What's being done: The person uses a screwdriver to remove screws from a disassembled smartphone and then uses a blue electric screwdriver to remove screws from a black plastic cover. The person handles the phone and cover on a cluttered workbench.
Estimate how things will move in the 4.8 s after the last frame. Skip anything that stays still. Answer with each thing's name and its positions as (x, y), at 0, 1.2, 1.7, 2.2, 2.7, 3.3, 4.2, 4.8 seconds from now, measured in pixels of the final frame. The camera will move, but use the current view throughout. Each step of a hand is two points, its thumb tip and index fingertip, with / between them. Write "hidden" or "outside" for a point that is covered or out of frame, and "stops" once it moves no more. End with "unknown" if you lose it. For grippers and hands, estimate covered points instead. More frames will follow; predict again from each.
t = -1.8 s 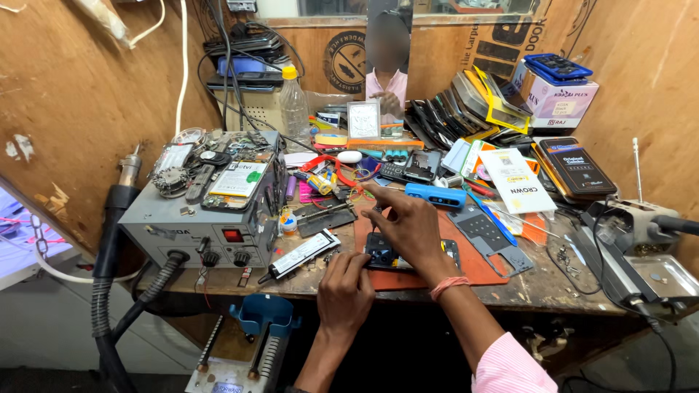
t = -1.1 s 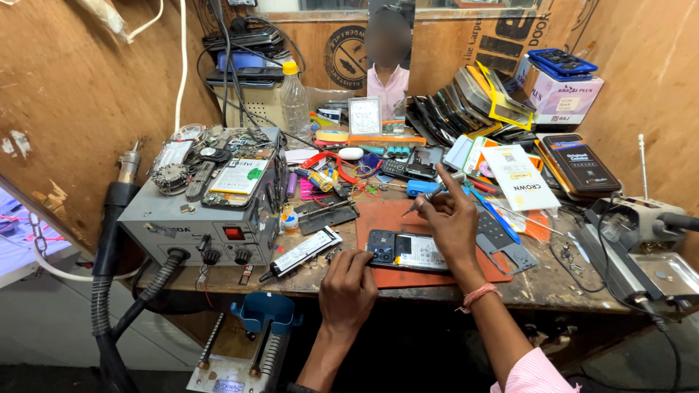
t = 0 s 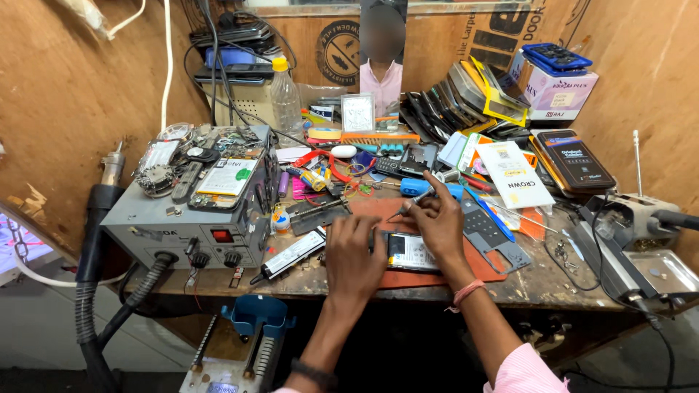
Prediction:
slim silver screwdriver: (416, 201) (408, 203) (405, 202) (417, 202) (423, 222) (416, 222) (427, 218) (416, 218)
left hand: (377, 233)/(376, 220) (365, 222)/(371, 215) (366, 225)/(370, 218) (359, 243)/(371, 233) (361, 255)/(369, 258) (343, 241)/(354, 241) (370, 252)/(383, 243) (372, 251)/(383, 240)
right hand: (406, 205)/(425, 172) (401, 207)/(417, 169) (400, 208)/(415, 169) (413, 199)/(428, 171) (422, 218)/(434, 189) (413, 220)/(429, 190) (422, 217)/(446, 183) (409, 219)/(425, 189)

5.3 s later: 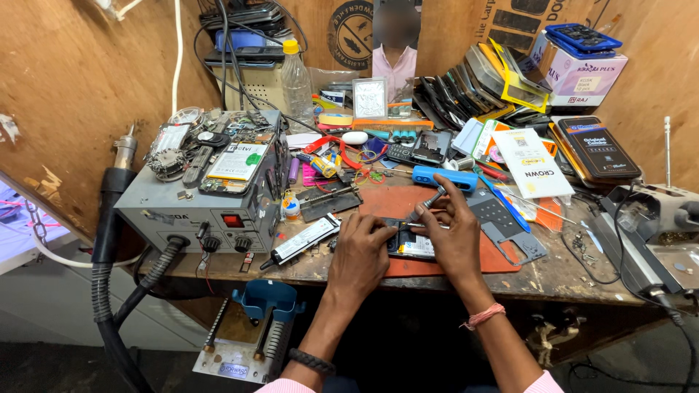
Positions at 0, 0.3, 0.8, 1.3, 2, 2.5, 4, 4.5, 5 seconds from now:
slim silver screwdriver: (425, 206) (412, 209) (407, 207) (400, 208) (402, 206) (408, 207) (508, 210) (491, 207) (444, 187)
opened smartphone with exposed battery: (411, 241) (409, 242) (407, 243) (408, 243) (412, 244) (412, 244) (427, 241) (426, 239) (422, 238)
left hand: (383, 238)/(393, 229) (382, 239)/(393, 229) (382, 240)/(391, 230) (381, 240)/(390, 231) (361, 236)/(366, 202) (351, 228)/(357, 202) (384, 242)/(396, 226) (393, 246)/(406, 236) (386, 243)/(397, 236)
right hand: (417, 208)/(434, 175) (400, 217)/(406, 181) (397, 207)/(396, 172) (393, 210)/(388, 172) (392, 214)/(390, 176) (392, 210)/(397, 172) (504, 208)/(536, 182) (485, 214)/(520, 171) (438, 192)/(456, 152)

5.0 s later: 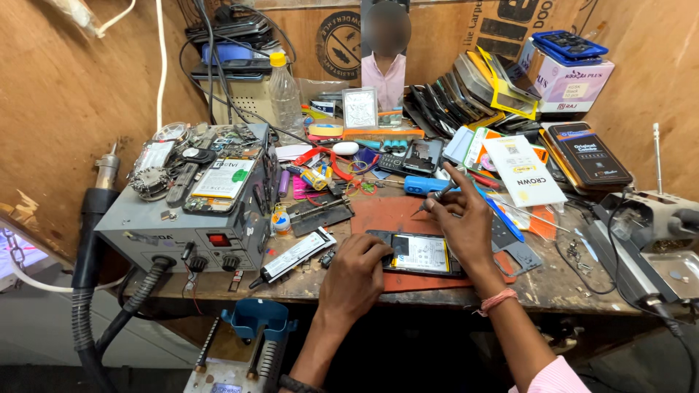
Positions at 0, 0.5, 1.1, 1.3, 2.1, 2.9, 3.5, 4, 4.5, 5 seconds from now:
slim silver screwdriver: (435, 199) (441, 198) (429, 201) (427, 201) (497, 230) (487, 226) (484, 228) (501, 225) (495, 237) (497, 238)
left hand: (377, 259)/(388, 251) (404, 233)/(402, 209) (390, 238)/(388, 219) (390, 240)/(388, 224) (428, 270)/(434, 248) (435, 283)/(450, 265) stops
right hand: (429, 204)/(445, 164) (435, 202)/(455, 166) (424, 205)/(432, 179) (425, 208)/(432, 181) (496, 229)/(522, 194) (483, 223)/(503, 196) (483, 222)/(504, 195) (500, 220)/(525, 194) (495, 233)/(515, 208) (496, 233)/(518, 208)

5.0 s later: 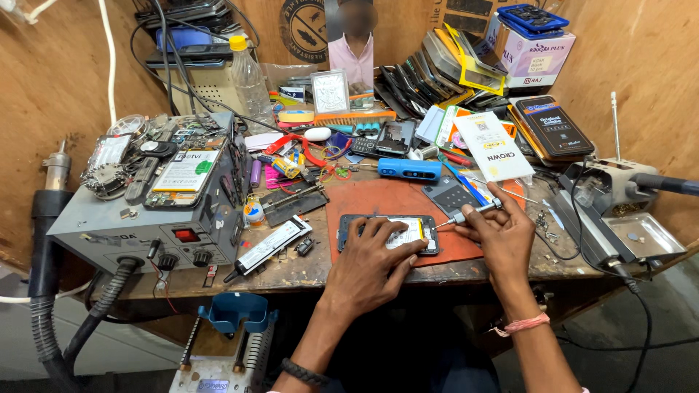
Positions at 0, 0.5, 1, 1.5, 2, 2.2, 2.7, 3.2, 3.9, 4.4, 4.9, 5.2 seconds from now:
left hand: (410, 260)/(423, 242) (411, 260)/(424, 242) (411, 259)/(424, 241) (425, 255)/(425, 231) (432, 252)/(432, 232) (433, 252)/(435, 234) (433, 254)/(436, 237) (433, 253)/(436, 235) (434, 253)/(435, 236) (434, 254)/(437, 233) (431, 253)/(428, 229) (432, 253)/(431, 229)

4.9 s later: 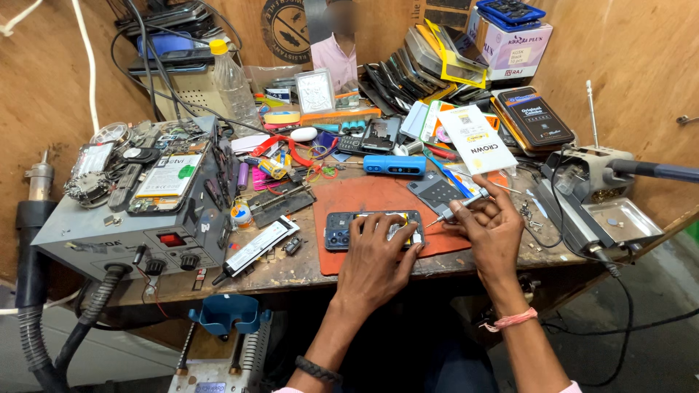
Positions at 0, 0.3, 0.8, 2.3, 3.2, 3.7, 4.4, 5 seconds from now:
slim silver screwdriver: (455, 209) (454, 208) (453, 209) (453, 206) (450, 209) (442, 213) (438, 208) (431, 209)
right hand: (454, 207)/(473, 177) (453, 206)/(469, 178) (451, 207)/(467, 177) (452, 205)/(474, 170) (445, 210)/(464, 171) (427, 218)/(443, 183) (423, 208)/(434, 183) (423, 217)/(425, 176)

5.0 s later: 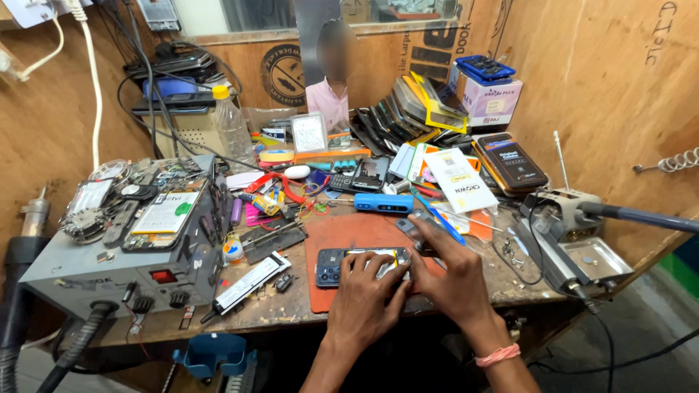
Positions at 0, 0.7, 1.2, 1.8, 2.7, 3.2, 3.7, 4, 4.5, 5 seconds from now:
slim silver screwdriver: (418, 245) (425, 246) (421, 245) (423, 245) (418, 246) (418, 248) (414, 246) (417, 245) (411, 240) (404, 242)
left hand: (406, 288)/(405, 266) (406, 286)/(406, 263) (406, 286)/(404, 264) (404, 287)/(403, 264) (406, 287)/(404, 265) (404, 288)/(404, 263) (406, 288)/(403, 266) (406, 286)/(405, 264) (403, 286)/(401, 271) (370, 268)/(367, 251)
right hand: (411, 252)/(412, 214) (420, 254)/(421, 213) (411, 253)/(414, 219) (413, 251)/(418, 213) (409, 254)/(412, 216) (410, 256)/(409, 217) (404, 253)/(406, 215) (412, 254)/(410, 212) (406, 249)/(401, 211) (401, 250)/(390, 215)

